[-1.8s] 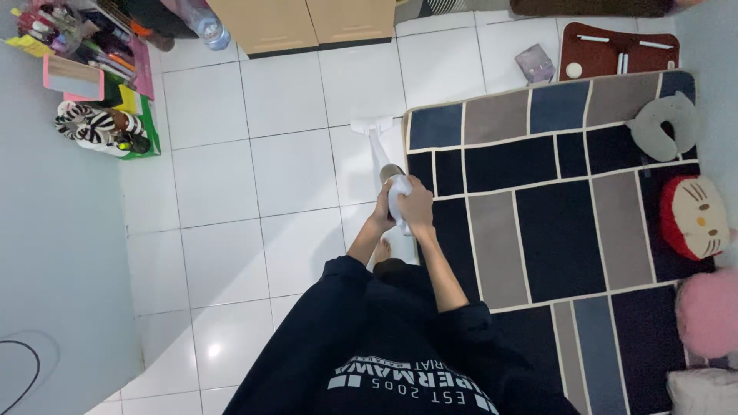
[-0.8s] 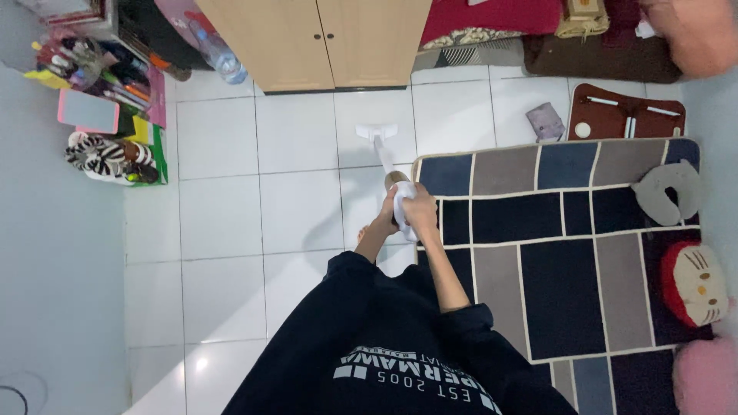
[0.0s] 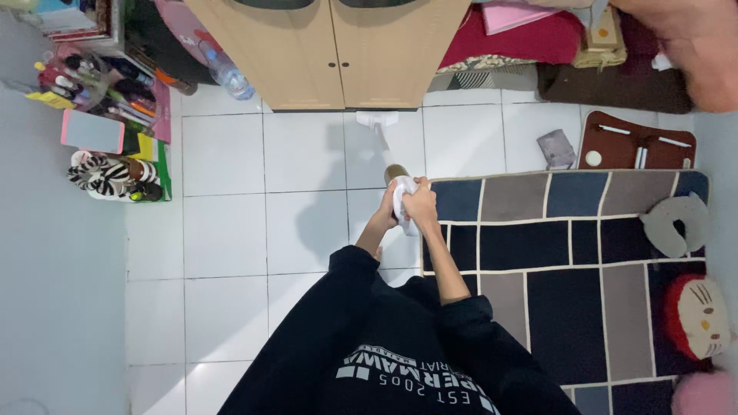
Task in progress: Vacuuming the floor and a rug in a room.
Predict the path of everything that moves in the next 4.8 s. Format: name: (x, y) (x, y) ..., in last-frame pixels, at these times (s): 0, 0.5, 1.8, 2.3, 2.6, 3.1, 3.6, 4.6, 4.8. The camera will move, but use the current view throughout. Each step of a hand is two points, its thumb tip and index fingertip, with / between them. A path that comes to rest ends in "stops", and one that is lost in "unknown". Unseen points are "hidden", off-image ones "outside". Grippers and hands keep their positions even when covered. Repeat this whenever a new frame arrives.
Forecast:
white stick vacuum cleaner: (394, 172) (392, 152) (354, 199) (335, 227) (326, 245) (314, 260) (314, 263) (309, 261) (308, 258)
left hand: (394, 177)/(415, 189) (391, 157)/(412, 167) (351, 203)/(370, 219) (335, 233)/(354, 243) (328, 251)/(348, 260) (315, 264)/(335, 279) (312, 270)/(336, 273) (308, 268)/(332, 270) (306, 267)/(328, 270)
right hand: (406, 192)/(417, 178) (406, 169)/(410, 155) (355, 215)/(359, 206) (335, 249)/(341, 243) (325, 268)/(330, 260) (311, 285)/(325, 265) (319, 285)/(327, 271) (310, 276)/(319, 266) (308, 278)/(317, 265)

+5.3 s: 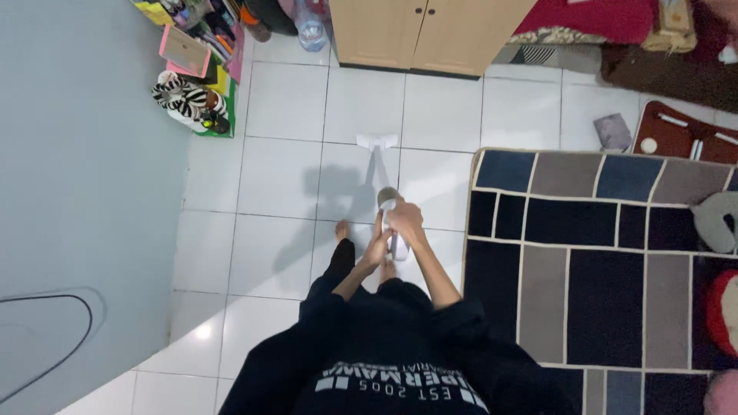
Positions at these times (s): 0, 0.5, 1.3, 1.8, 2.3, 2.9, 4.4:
white stick vacuum cleaner: (387, 195) (390, 190) (395, 150) (400, 120) (393, 122) (380, 144) (349, 239)
left hand: (391, 225)/(379, 207) (399, 236)/(380, 202) (417, 206)/(406, 170) (420, 174)/(409, 144) (414, 175)/(395, 137) (406, 198)/(384, 160) (374, 297)/(361, 264)
right hand: (391, 212)/(397, 205) (389, 203)/(397, 201) (392, 169)/(402, 155) (400, 137)/(409, 135) (394, 140)/(400, 135) (380, 163)/(390, 154) (352, 261)/(357, 244)

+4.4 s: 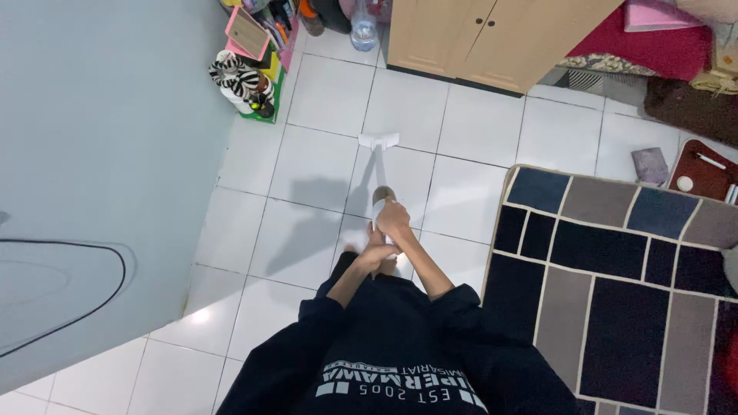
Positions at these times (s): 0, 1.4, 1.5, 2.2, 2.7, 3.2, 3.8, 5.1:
white stick vacuum cleaner: (383, 193) (341, 259) (341, 259) (336, 233) (338, 198) (328, 155) (323, 109) (333, 23)
left hand: (401, 250)/(391, 220) (364, 315)/(352, 282) (365, 314)/(354, 282) (366, 281)/(360, 257) (363, 249)/(354, 222) (354, 206)/(346, 177) (347, 158)/(316, 122) (348, 71)/(323, 43)
right hand: (383, 215)/(390, 200) (342, 278)/(350, 268) (343, 278)/(351, 267) (339, 250)/(346, 239) (339, 217)/(346, 206) (330, 174)/(338, 167) (322, 127)/(334, 117) (333, 43)/(347, 29)

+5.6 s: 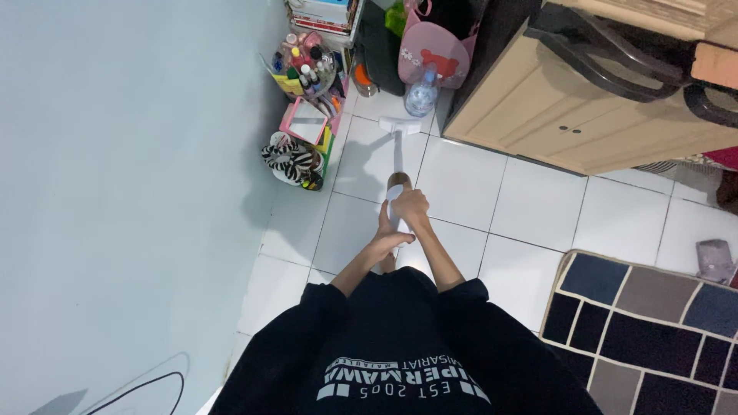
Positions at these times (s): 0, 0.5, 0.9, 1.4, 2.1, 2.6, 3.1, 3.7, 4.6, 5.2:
white stick vacuum cleaner: (399, 179) (388, 161) (385, 147) (378, 151) (371, 193) (362, 237) (358, 252) (352, 262) (338, 212) (314, 156)
left hand: (413, 238)/(384, 200) (415, 214)/(380, 184) (412, 199)/(376, 170) (410, 202)/(372, 175) (399, 249)/(365, 217) (391, 297)/(356, 260) (393, 296)/(360, 270) (402, 307)/(355, 288) (396, 229)/(347, 228) (365, 155)/(329, 167)
right hand: (394, 201)/(407, 186) (389, 185)/(397, 172) (383, 171)/(396, 150) (382, 176)/(392, 153) (375, 217)/(386, 189) (366, 258)/(377, 236) (365, 274)/(372, 256) (366, 288)/(365, 261) (359, 223)/(349, 203) (334, 154)/(323, 147)

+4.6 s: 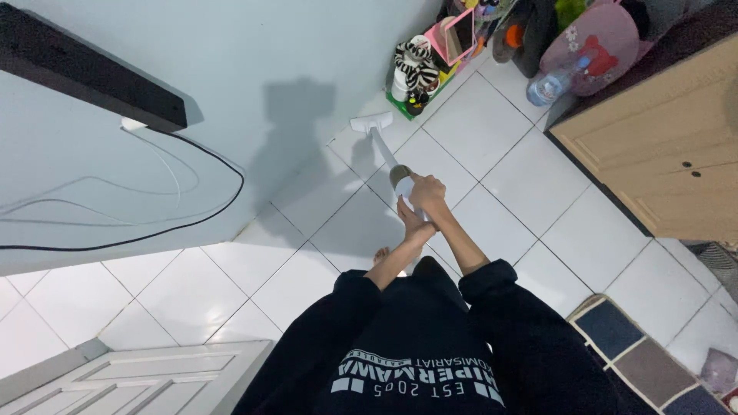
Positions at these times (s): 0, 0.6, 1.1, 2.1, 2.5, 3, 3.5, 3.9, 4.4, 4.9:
white stick vacuum cleaner: (400, 174) (404, 110) (398, 91) (420, 79) (435, 94) (442, 116) (441, 142) (440, 160) (444, 189) (446, 216)
left hand: (448, 219)/(400, 194) (455, 135)/(411, 129) (452, 100)/(410, 95) (433, 89)/(437, 92) (448, 106)/(465, 99) (457, 131)/(476, 123) (493, 151)/(452, 153) (494, 179)/(451, 175) (508, 215)/(454, 199) (519, 241)/(457, 236)
right hand: (413, 195)/(412, 171) (425, 118)/(417, 107) (412, 111)/(411, 92) (437, 77)/(430, 74) (452, 102)/(449, 93) (459, 118)/(455, 115) (459, 145)/(453, 140) (460, 161)/(453, 155) (463, 204)/(459, 184) (472, 224)/(458, 210)

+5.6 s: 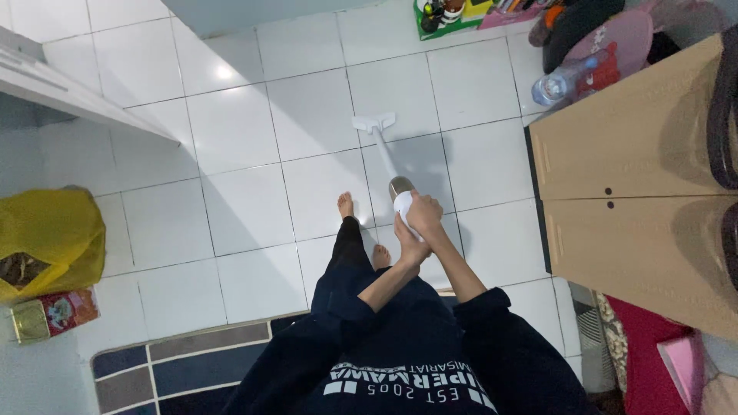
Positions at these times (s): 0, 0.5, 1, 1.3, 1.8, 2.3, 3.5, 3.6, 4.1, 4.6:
white stick vacuum cleaner: (399, 186) (380, 154) (372, 106) (372, 80) (369, 38) (363, 16) (361, 35) (361, 38) (354, 67) (345, 99)
left hand: (442, 238)/(396, 212) (417, 199)/(374, 176) (409, 155)/(368, 126) (411, 133)/(367, 104) (413, 74)/(367, 61) (408, 47)/(363, 39) (392, 80)/(357, 60) (394, 83)/(357, 64) (388, 109)/(350, 92) (381, 140)/(342, 121)
right hand: (411, 210)/(414, 192) (391, 173)/(392, 156) (384, 123)/(386, 112) (383, 103)/(386, 87) (384, 57)/(382, 41) (379, 38)/(377, 25) (364, 62)/(371, 48) (364, 66)/(371, 52) (362, 95)/(368, 78) (360, 123)/(360, 106)

